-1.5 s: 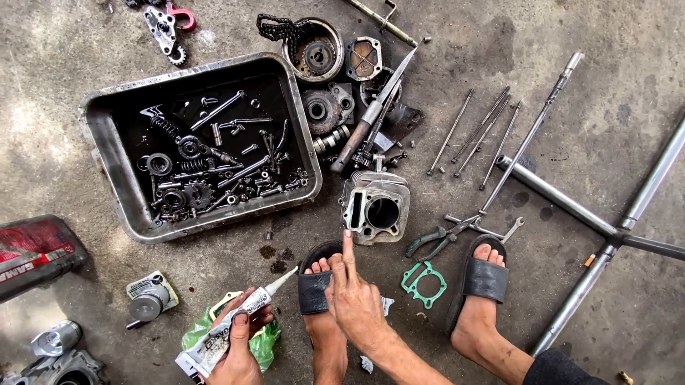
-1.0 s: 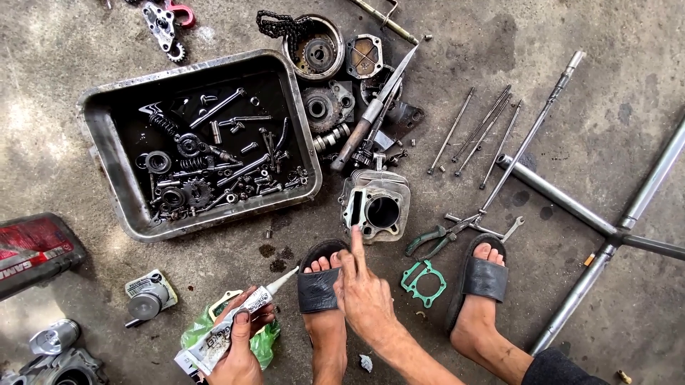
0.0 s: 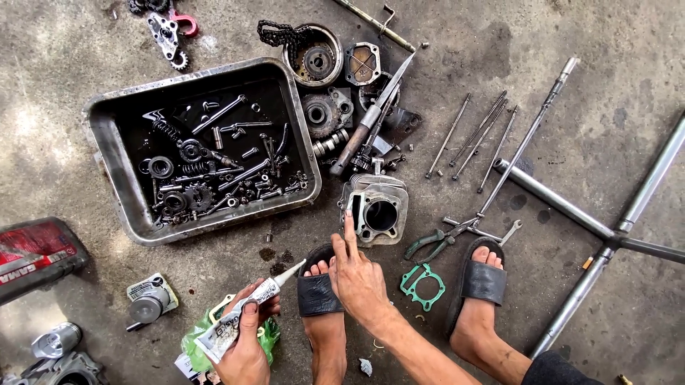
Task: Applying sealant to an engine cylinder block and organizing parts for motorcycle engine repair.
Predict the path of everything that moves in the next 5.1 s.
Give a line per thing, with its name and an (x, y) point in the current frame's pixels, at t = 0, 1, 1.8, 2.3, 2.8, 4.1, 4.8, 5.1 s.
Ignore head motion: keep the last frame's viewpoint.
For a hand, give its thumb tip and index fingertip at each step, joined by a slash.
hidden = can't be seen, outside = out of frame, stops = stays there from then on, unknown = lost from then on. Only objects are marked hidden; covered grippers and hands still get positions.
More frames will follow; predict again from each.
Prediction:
white sealant tube: (238, 319) (238, 311) (238, 313) (234, 316) (234, 315) (352, 279) (357, 278) (326, 284)
left hand: (252, 299)/(255, 285) (251, 293)/(255, 278) (250, 298)/(252, 283) (247, 299)/(249, 285) (246, 300)/(247, 283) (356, 278)/(359, 256) (360, 273)/(362, 251) (336, 284)/(331, 265)
right hand: (335, 263)/(335, 237) (330, 246)/(335, 218) (327, 270)/(342, 242) (330, 254)/(337, 232) (329, 270)/(334, 252) (376, 293)/(377, 278) (378, 286)/(379, 273) (375, 276)/(372, 262)

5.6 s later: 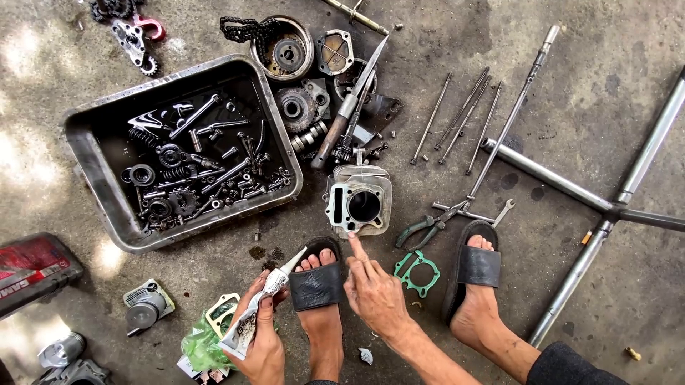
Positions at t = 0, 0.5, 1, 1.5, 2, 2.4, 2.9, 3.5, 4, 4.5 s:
white sealant tube: (257, 308) (254, 308) (253, 307) (249, 309) (260, 303) (289, 292) (334, 273) (352, 270) (391, 269) (364, 302)
left hand: (267, 297)/(263, 283) (265, 297)/(262, 282) (263, 296)/(261, 282) (259, 297)/(255, 283) (271, 294)/(267, 279) (302, 284)/(296, 266) (343, 273)/(338, 253) (360, 268)/(358, 248) (386, 258)/(389, 243) (372, 300)/(372, 280)
right hand: (354, 276)/(350, 261) (365, 271)/(360, 251) (366, 271)/(359, 257) (351, 270)/(346, 250) (377, 266)/(372, 244) (361, 265)/(357, 246) (384, 272)/(380, 252) (400, 264)/(396, 247) (406, 249)/(402, 237) (396, 256)/(391, 239)

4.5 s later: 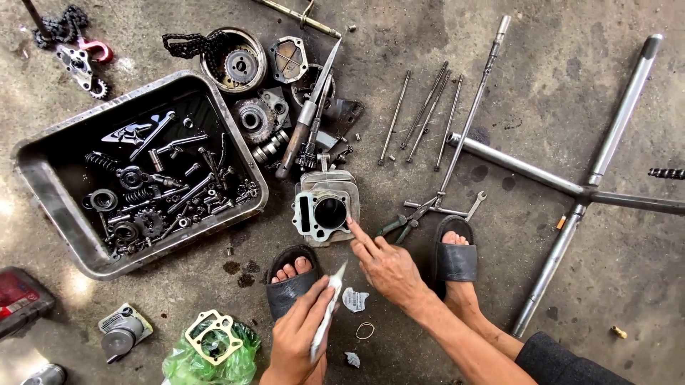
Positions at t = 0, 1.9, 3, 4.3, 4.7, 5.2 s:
white sealant tube: (326, 312) hidden (309, 200) (207, 255) (199, 263) (204, 265)
right hand: (365, 259)/(358, 244) (363, 221)/(354, 212) (371, 222)/(370, 216) (372, 208)/(359, 206) (377, 210)/(364, 215) (370, 216)/(347, 198)

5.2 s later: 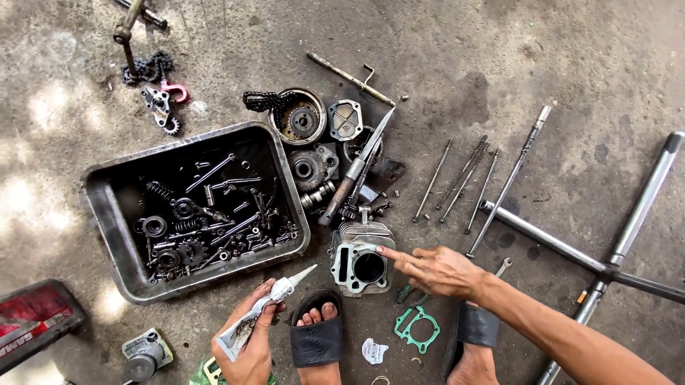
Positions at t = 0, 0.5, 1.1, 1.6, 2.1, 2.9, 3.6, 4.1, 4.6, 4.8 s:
white sealant tube: (257, 313) (277, 311) (340, 306) (257, 343) (205, 378) outside hidden hidden hidden hidden
small metal dowel pin: (426, 216) (426, 216) (426, 216) (426, 216) (426, 216) (426, 216) (426, 216) (426, 216) (411, 192) (391, 193)
left hand: (272, 305)/(267, 288) (295, 310)/(288, 290) (346, 299)/(344, 277) (274, 337)/(268, 322) unknown
right hand: (409, 277)/(389, 257) (386, 259)/(361, 257) (408, 262)/(390, 251) (378, 261)/(352, 256) (372, 264)/(351, 255) outside (307, 343)/(274, 345) (437, 219)/(437, 218) (408, 198)/(405, 193) (398, 195)/(399, 189)

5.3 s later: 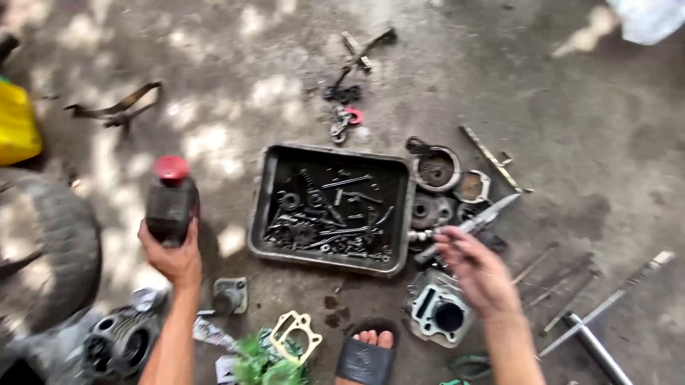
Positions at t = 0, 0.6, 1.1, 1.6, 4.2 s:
grey oil bottle with red cap: (172, 205) (247, 252) (268, 255) (262, 260) hidden
small metal dowel pin: (441, 234) (354, 230) hidden hidden hidden
left hand: (193, 222)/(153, 227) (282, 264)/(304, 243) (292, 284)/(308, 259) (289, 285)/(304, 260) outside
right hand: (458, 248)/(448, 230) (358, 238)/(351, 223) (347, 239)/(337, 231) (348, 216)/(340, 223) outside

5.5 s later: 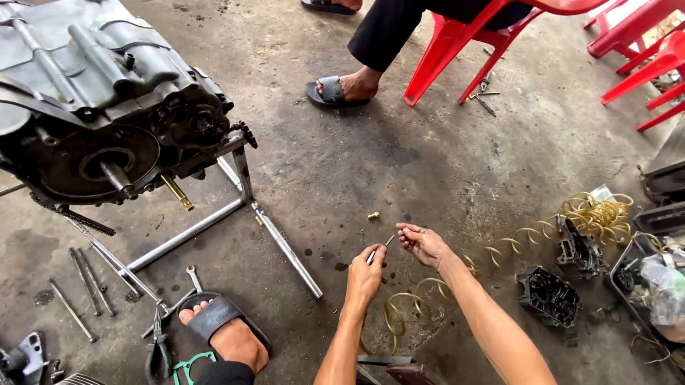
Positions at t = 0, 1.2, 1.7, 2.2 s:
small metal dowel pin: (400, 231) (354, 231) (390, 238) hidden
metal air blow gun: (374, 256) (327, 256) (359, 252) (325, 256)
yellow coiled air hose: (503, 248) (432, 235) (465, 238) (462, 233)
left hand: (383, 249)/(384, 248) (330, 243)/(337, 246) (367, 244)/(369, 246) (330, 255)/(326, 247)
right hand: (403, 230)/(397, 226) (353, 227)/(354, 227) (390, 228)/(387, 235) (408, 263)/(405, 268)

